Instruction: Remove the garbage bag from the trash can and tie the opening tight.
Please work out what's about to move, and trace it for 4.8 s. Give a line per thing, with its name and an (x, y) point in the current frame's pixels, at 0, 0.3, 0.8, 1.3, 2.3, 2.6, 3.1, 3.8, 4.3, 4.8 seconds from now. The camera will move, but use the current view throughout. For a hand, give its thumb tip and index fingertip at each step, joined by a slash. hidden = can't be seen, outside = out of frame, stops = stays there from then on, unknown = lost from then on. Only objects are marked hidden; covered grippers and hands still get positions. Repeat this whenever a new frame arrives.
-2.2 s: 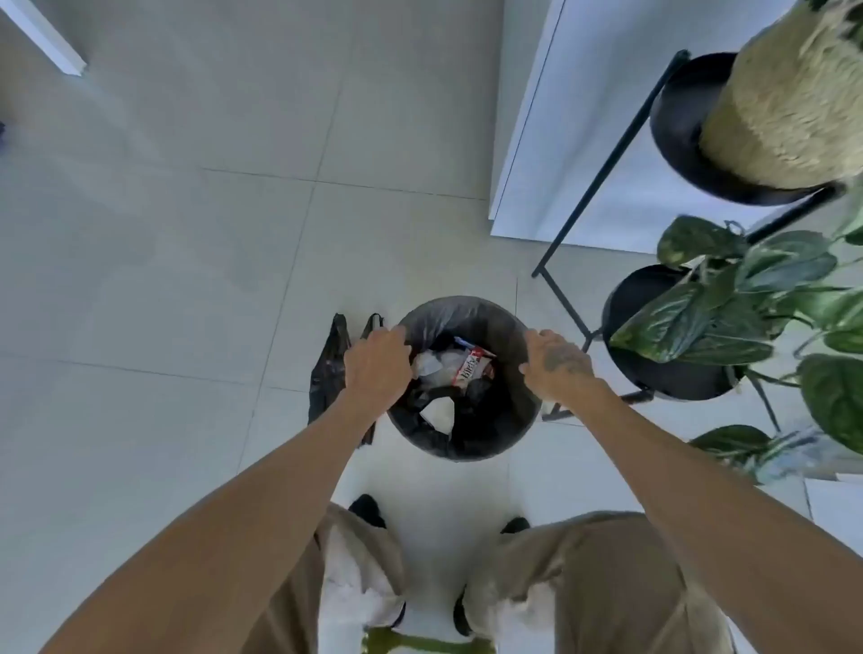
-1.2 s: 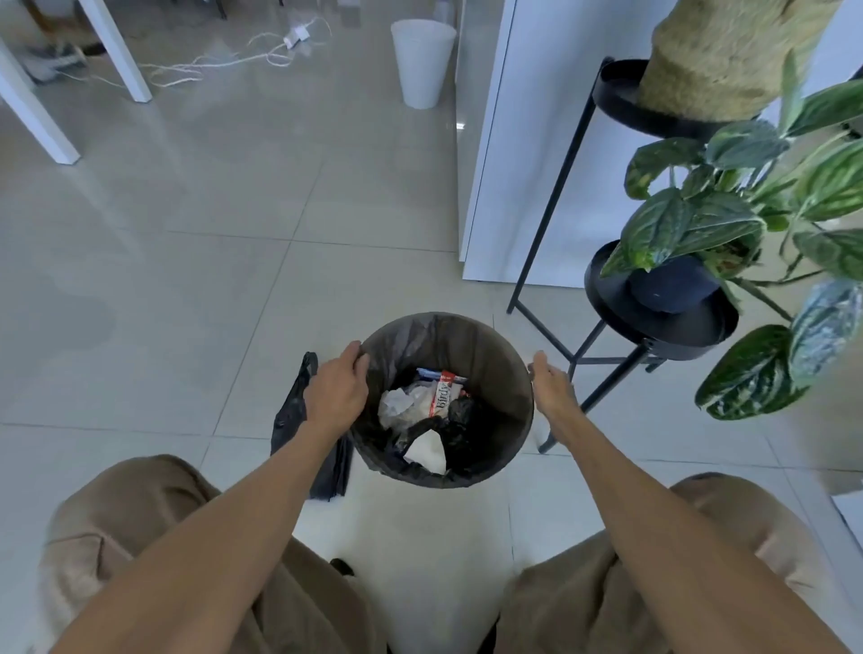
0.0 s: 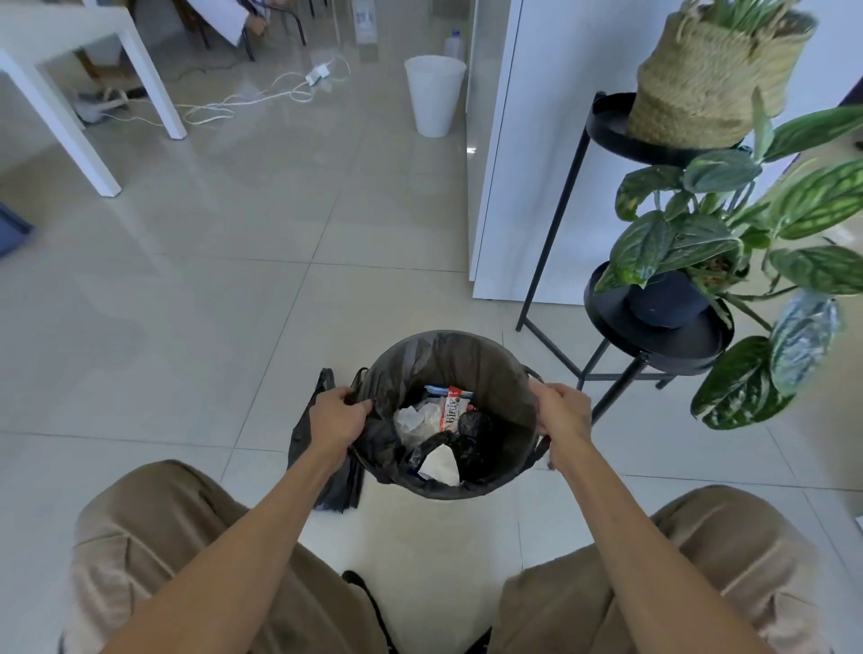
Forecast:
black garbage bag filled with trash: (449, 415) (444, 418) (443, 422) (444, 431) (446, 423) (449, 431) (444, 435) (454, 438) (442, 435) (445, 404)
left hand: (372, 404)/(366, 400) (360, 402)/(358, 405) (363, 350)/(365, 347) (405, 337)/(413, 313) (444, 314)/(448, 269) (452, 329)/(456, 310) (463, 346)/(462, 311) (454, 390)/(459, 376) (423, 379)/(421, 385) (376, 314)/(370, 322)
right hand: (532, 382)/(530, 394) (508, 363)/(500, 343) (517, 367)/(508, 326) (517, 352)/(514, 331) (499, 333)/(499, 296) (498, 346)/(496, 312) (493, 327)/(495, 328) (477, 393)/(470, 402) (486, 374)/(483, 371) (535, 294)/(510, 307)

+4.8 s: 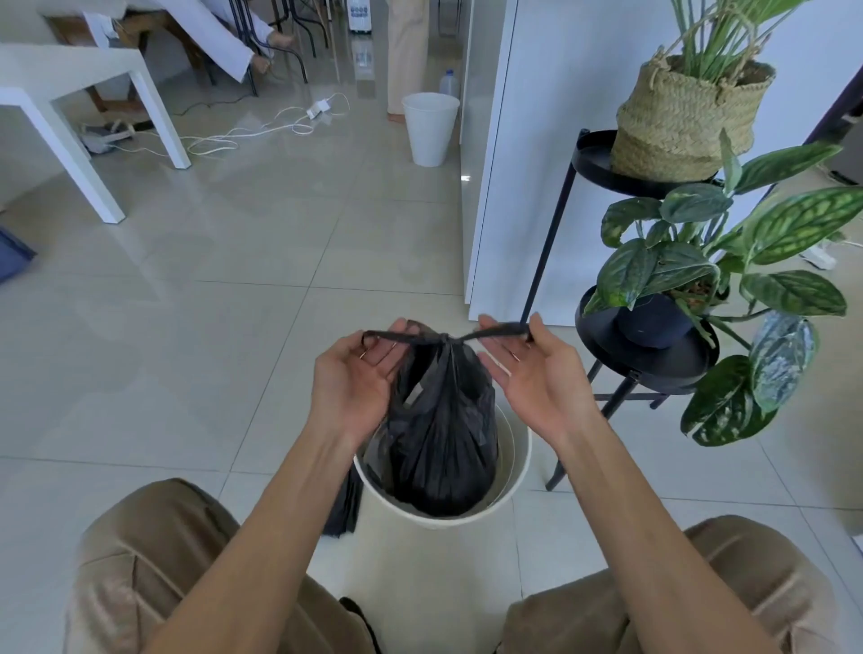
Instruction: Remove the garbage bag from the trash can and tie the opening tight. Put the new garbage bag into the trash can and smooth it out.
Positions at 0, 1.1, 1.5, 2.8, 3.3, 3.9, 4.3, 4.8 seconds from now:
black garbage bag filled with trash: (442, 425) (481, 442) (612, 581) (602, 529) stops
new empty black garbage bag: (344, 502) (344, 502) (344, 502) (344, 502) (344, 502) (325, 466) (315, 446) (304, 343)
left hand: (375, 337)/(370, 345) (478, 376)/(460, 340) (612, 532)/(586, 514) (482, 421)/(484, 420) (302, 448)/(311, 453) (315, 499)/(287, 490) (312, 470)/(311, 461) (302, 377)/(307, 328)
right hand: (528, 317)/(504, 329) (540, 432)/(561, 386) (677, 545)/(689, 540) (544, 451)/(535, 437) (497, 409)/(492, 389) (499, 411)/(492, 398) (511, 433)/(492, 412) (472, 395)/(481, 360)

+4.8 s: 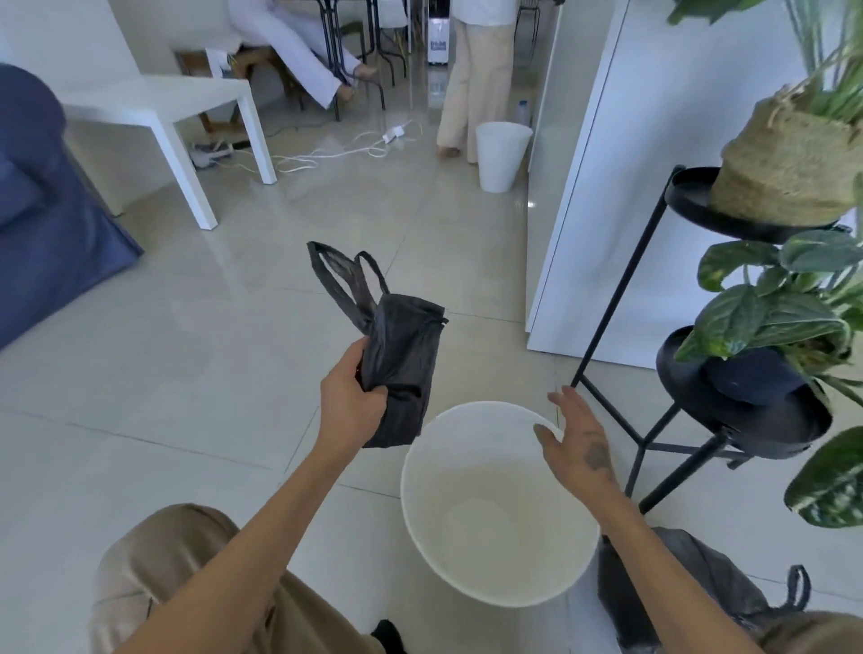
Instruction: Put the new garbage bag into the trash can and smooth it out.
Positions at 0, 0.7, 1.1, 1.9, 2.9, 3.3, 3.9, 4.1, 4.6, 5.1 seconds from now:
new empty black garbage bag: (398, 361) (486, 409) (461, 421) (480, 431) (511, 451) (500, 464) (515, 477) (524, 479) (531, 476) (508, 475)
left hand: (375, 391)/(385, 344) (490, 380)/(483, 386) (445, 390)/(438, 379) (484, 408)/(476, 397) (469, 429)/(458, 412) (481, 413)/(448, 411) (454, 423)/(435, 383) (457, 382)/(412, 327) (502, 413)/(491, 405) (470, 497)/(461, 436)
right hand: (539, 429)/(550, 394) (533, 424)/(514, 409) (539, 479)/(515, 471) (542, 439)/(546, 420) (616, 397)/(624, 412) (631, 401)/(630, 360) (617, 417)/(612, 368) (600, 415)/(596, 378) (616, 418)/(615, 388) (576, 397)/(596, 344)

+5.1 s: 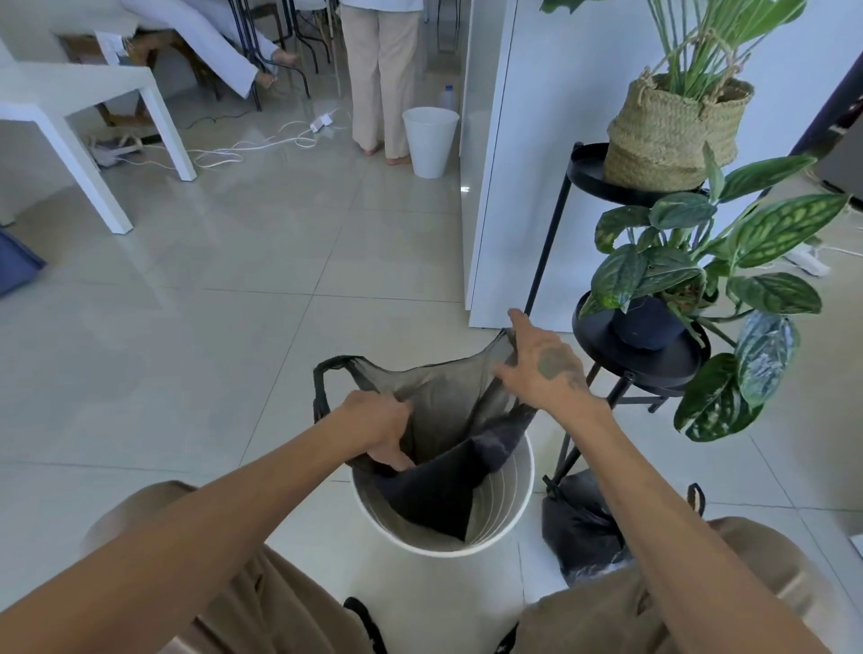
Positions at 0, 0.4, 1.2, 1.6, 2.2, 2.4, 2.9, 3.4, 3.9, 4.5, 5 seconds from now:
new empty black garbage bag: (445, 438) (444, 442) (431, 449) (440, 436) (450, 448) (450, 455) (439, 461) (436, 459) (445, 446) (443, 454) (446, 441)
left hand: (414, 465)/(402, 410) (418, 470)/(412, 439) (406, 424)/(412, 409) (405, 447)/(409, 391) (333, 427)/(362, 386) (326, 449)/(351, 400) (428, 438)/(430, 414) (408, 410)/(424, 359) (356, 435)/(349, 393) (408, 420)/(414, 403) (421, 414)/(411, 374)
right hand: (499, 360)/(514, 310) (503, 354)/(517, 306) (446, 460)/(469, 481) (515, 447)/(519, 417) (558, 451)/(552, 421) (568, 456)/(546, 411) (515, 422)/(530, 397) (456, 479)/(472, 503) (536, 447)/(507, 422) (504, 438)/(507, 415) (491, 430)/(497, 385)

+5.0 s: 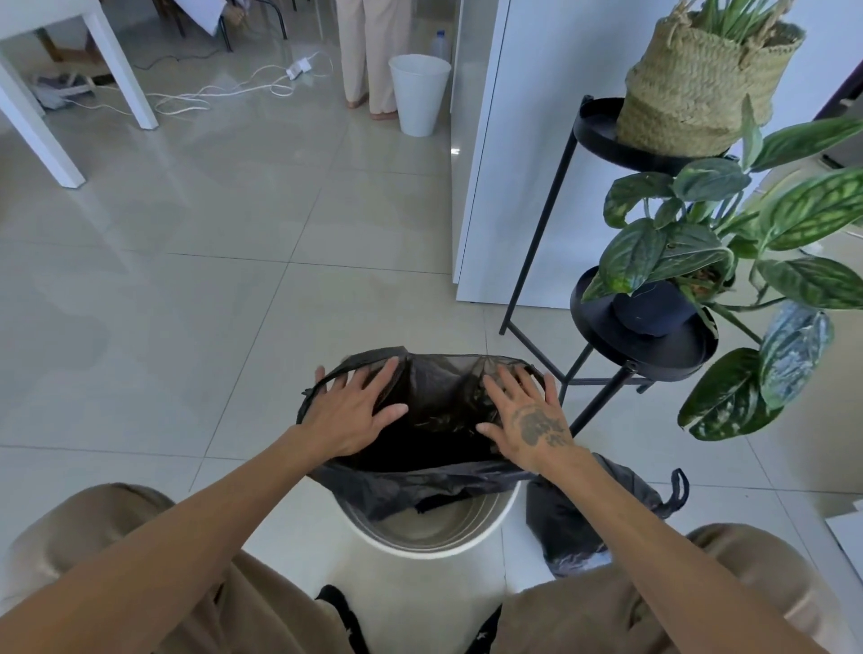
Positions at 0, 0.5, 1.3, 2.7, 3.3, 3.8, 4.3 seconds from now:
left hand: (402, 404)/(392, 357) (368, 358)/(374, 385) (319, 413)/(314, 457) (375, 446)/(375, 414) (384, 497)/(344, 490) (378, 519)/(366, 496) (313, 436)/(319, 443)
right hand: (478, 420)/(485, 370) (475, 414)/(478, 403) (525, 426)/(499, 436) (465, 483)/(481, 414) (470, 504)/(492, 483) (476, 515)/(470, 490) (536, 469)/(510, 466)

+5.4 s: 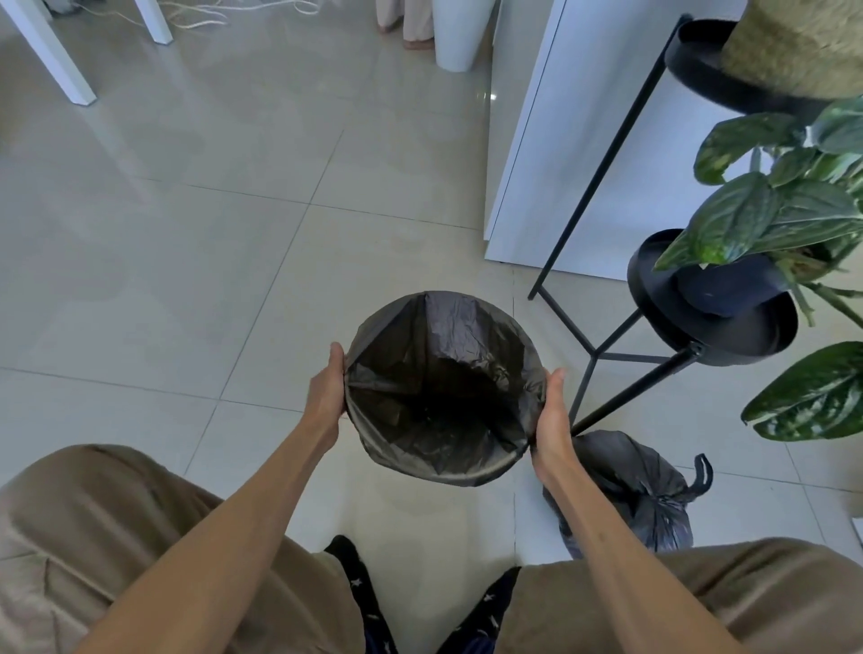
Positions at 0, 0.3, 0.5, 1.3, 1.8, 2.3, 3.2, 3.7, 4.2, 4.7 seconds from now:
left hand: (333, 340)/(369, 368) (352, 294)/(361, 294) (349, 300)/(373, 307) (331, 324)/(372, 338) (324, 340)/(375, 342) (314, 341)/(338, 342) (454, 398)/(449, 389) (450, 418)/(437, 389) (504, 445)/(481, 439) (463, 398)/(455, 373)
right hand: (560, 370)/(524, 364) (559, 331)/(548, 324) (554, 330)/(547, 324) (572, 350)/(533, 355) (564, 369)/(523, 369) (522, 363)/(525, 348) (466, 369)/(447, 365) (453, 367)/(449, 356) (481, 394)/(477, 385) (494, 375)/(486, 359)

